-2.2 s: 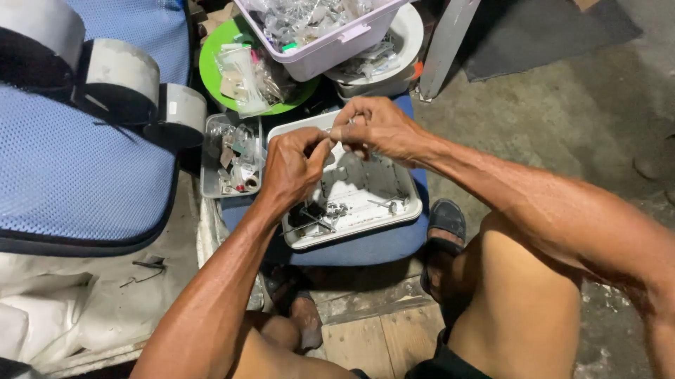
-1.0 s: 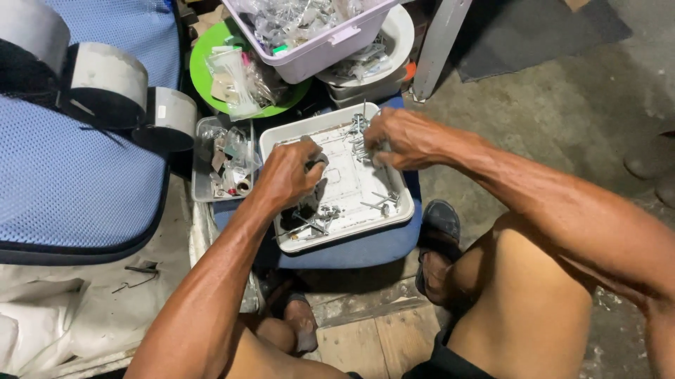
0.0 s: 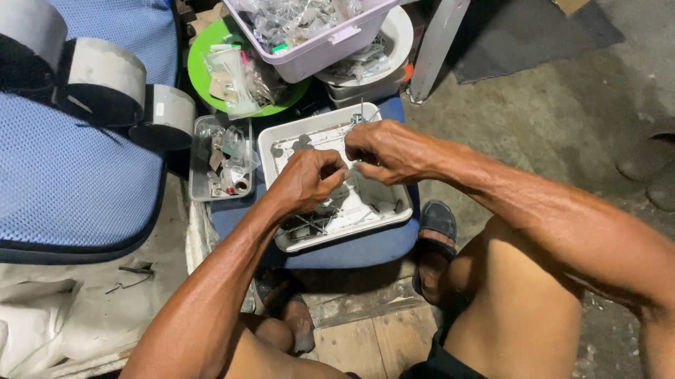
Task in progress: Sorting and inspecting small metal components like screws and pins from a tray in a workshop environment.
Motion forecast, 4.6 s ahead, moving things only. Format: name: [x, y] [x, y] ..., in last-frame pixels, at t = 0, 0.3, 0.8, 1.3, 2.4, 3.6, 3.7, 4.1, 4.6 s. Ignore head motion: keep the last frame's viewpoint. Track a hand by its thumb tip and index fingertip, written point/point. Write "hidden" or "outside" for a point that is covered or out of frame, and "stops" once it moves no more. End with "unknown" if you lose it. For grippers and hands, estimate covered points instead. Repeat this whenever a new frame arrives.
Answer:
silver roofing nail: [351, 165] [344, 154] [332, 145] [340, 144] hidden hidden hidden hidden hidden
silver roofing nail: [387, 198] [387, 198] [387, 198] [387, 198] hidden [340, 147] [336, 141] [338, 152] hidden
left hand: [343, 175]/[342, 180] [333, 166]/[333, 171] [330, 154]/[331, 158] [338, 155]/[329, 152] [344, 168]/[345, 156] [331, 154]/[330, 155] [329, 151]/[329, 152] [340, 160]/[335, 149] [308, 150]/[308, 139]
right hand: [358, 165]/[353, 160] [351, 153]/[348, 148] [338, 143]/[336, 143] [350, 143]/[351, 142] [380, 179]/[382, 170] [340, 148]/[337, 144] [339, 145]/[341, 142] [349, 144]/[354, 148] [368, 162]/[364, 160]

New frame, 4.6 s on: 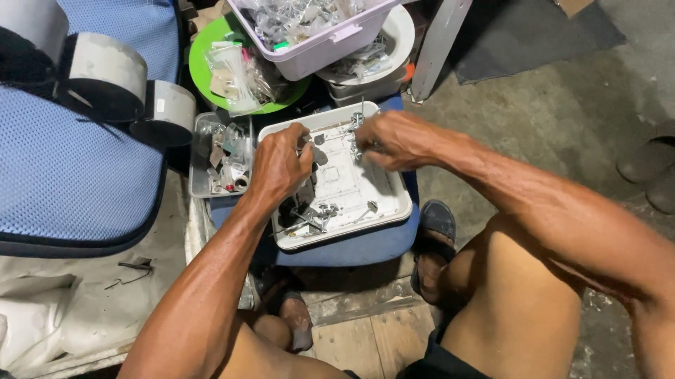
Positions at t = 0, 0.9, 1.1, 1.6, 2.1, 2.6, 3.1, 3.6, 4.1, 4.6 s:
silver roofing nail: [367, 211] [341, 144] [338, 150] [330, 134] hidden hidden hidden hidden hidden hidden
silver roofing nail: hidden hidden hidden hidden hidden hidden [323, 203] [346, 158] [322, 150] [362, 151]
left hand: [308, 147]/[309, 136] [333, 158]/[328, 162] [328, 153]/[328, 163] [330, 146]/[328, 135] [329, 147]/[324, 142] [312, 150]/[315, 141] [315, 166]/[316, 166] [323, 172]/[330, 177] [327, 157]/[328, 141] [315, 152]/[312, 139]
right hand: [369, 159]/[364, 157] [352, 137]/[352, 132] [344, 146]/[344, 142] [337, 129]/[333, 131] [346, 149]/[349, 144] [364, 179]/[360, 178] [343, 211]/[343, 207] [351, 156]/[353, 149] [331, 152]/[332, 151] [376, 163]/[379, 163]

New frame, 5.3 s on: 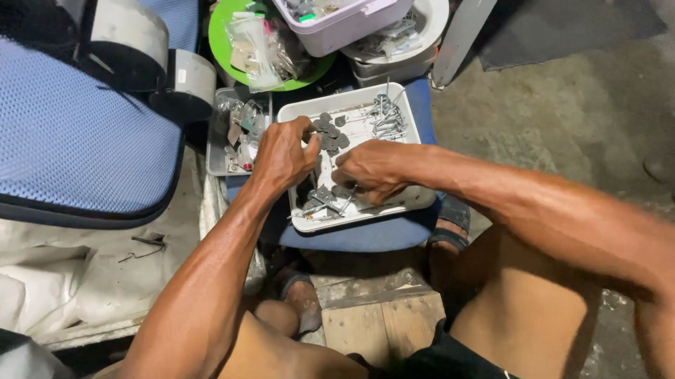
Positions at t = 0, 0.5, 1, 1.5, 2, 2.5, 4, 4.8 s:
silver roofing nail: [349, 197] [371, 140] [354, 127] hidden hidden hidden hidden hidden
silver roofing nail: hidden hidden hidden hidden hidden [380, 127] [363, 126] [401, 174]
left hand: [316, 140]/[315, 135] [346, 144]/[349, 150] [358, 139]/[356, 122] [328, 130]/[330, 112] [330, 159]/[330, 147] [329, 144]/[329, 133] [356, 128]/[361, 123] [352, 142]/[351, 133]
right hand: [366, 191]/[355, 188] [376, 134]/[375, 135] [366, 129]/[365, 128] [395, 175]/[386, 168] [402, 141]/[404, 141] [391, 130]/[388, 131] [372, 125]/[369, 124] [408, 178]/[407, 173]

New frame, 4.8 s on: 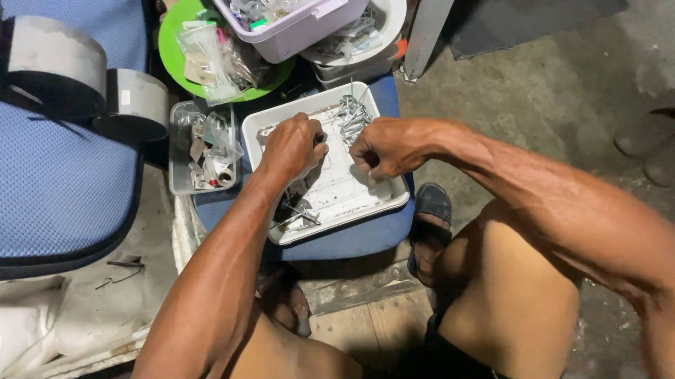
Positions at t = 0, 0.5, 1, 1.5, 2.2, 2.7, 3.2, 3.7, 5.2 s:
silver roofing nail: [369, 177] [365, 190] stops
silver roofing nail: hidden hidden [348, 138] [334, 138] [332, 124] [375, 189] stops
silver roofing nail: hidden hidden hidden hidden hidden hidden [351, 131] [332, 141] [387, 185]
dark gray washer: hidden hidden [327, 143] [325, 135] [327, 127] [376, 193] stops
left hand: [319, 147]/[317, 137] [323, 132]/[323, 135] [317, 143]/[321, 140] [321, 136]/[326, 132] [329, 132]/[331, 126] [299, 149]/[296, 137] [294, 129]/[290, 131] [317, 136]/[319, 137] [289, 163]/[288, 152]
right hand: [376, 180]/[375, 175] [367, 135]/[374, 138] [356, 144]/[359, 144] [347, 148]/[357, 146] [335, 124]/[340, 123] [375, 154]/[373, 146] [367, 142]/[367, 141] [344, 148]/[348, 149] [379, 148]/[381, 148]

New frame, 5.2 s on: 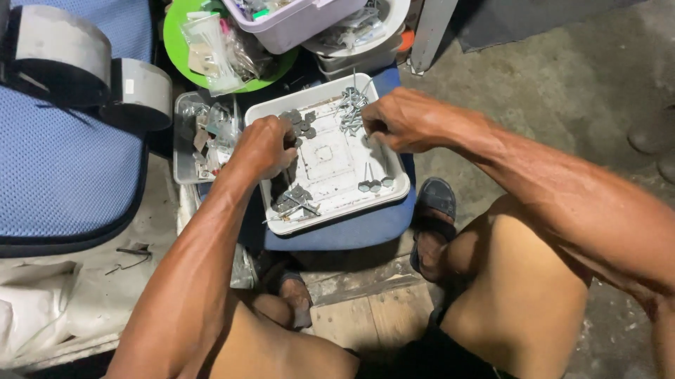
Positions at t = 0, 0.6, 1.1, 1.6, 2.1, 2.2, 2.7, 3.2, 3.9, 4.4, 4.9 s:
silver roofing nail: hidden [346, 99] [318, 111] [314, 117] [309, 111] [314, 109] hidden hidden hidden hidden hidden
silver roofing nail: hidden hidden hidden hidden hidden hidden hidden [348, 124] [320, 139] [326, 140] [330, 132]
left hand: [290, 154]/[290, 144] [291, 124]/[295, 123] [308, 128]/[309, 125] [304, 126]/[307, 120] [306, 115]/[310, 109] [308, 115]/[311, 108] [300, 147]/[297, 143] [292, 140]/[293, 134] [306, 145]/[310, 141] [318, 142]/[319, 138] [322, 131]/[324, 129]
right hand: [379, 140]/[381, 140] [358, 132]/[357, 128] [326, 116]/[325, 113] [319, 119]/[314, 120] [307, 108]/[299, 105] [316, 109]/[309, 104] [360, 163]/[363, 166] [354, 134]/[355, 130] [330, 139]/[323, 141] [335, 137]/[327, 139] [339, 133]/[332, 131]

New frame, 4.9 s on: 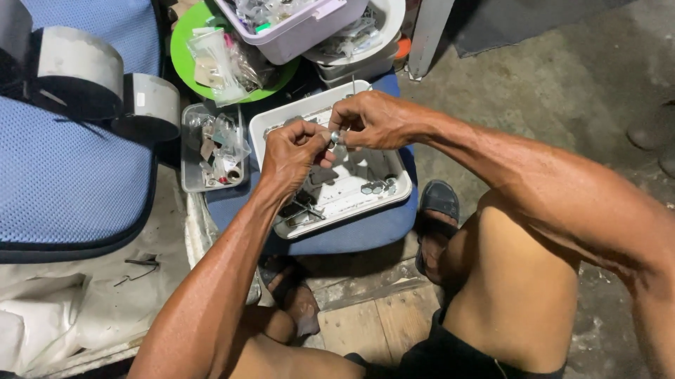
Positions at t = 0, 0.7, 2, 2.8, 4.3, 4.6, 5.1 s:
silver roofing nail: hidden hidden [347, 112] [331, 123] [358, 194] stops
silver roofing nail: hidden hidden hidden hidden [358, 132] [349, 134] [322, 136]
dark gray washer: hidden hidden [318, 124] [324, 125] [365, 198] stops
left hand: [327, 137]/[329, 136] [308, 144]/[309, 136] [307, 130]/[311, 130] [316, 124]/[320, 121] [302, 142]/[297, 138] [309, 139]/[310, 140] [306, 138]/[306, 128]
right hand: [343, 139]/[337, 137] [372, 139]/[372, 140] [349, 108]/[351, 108] [343, 128]/[346, 127] [373, 142]/[377, 137] [365, 147]/[370, 136] [337, 144]/[343, 140]

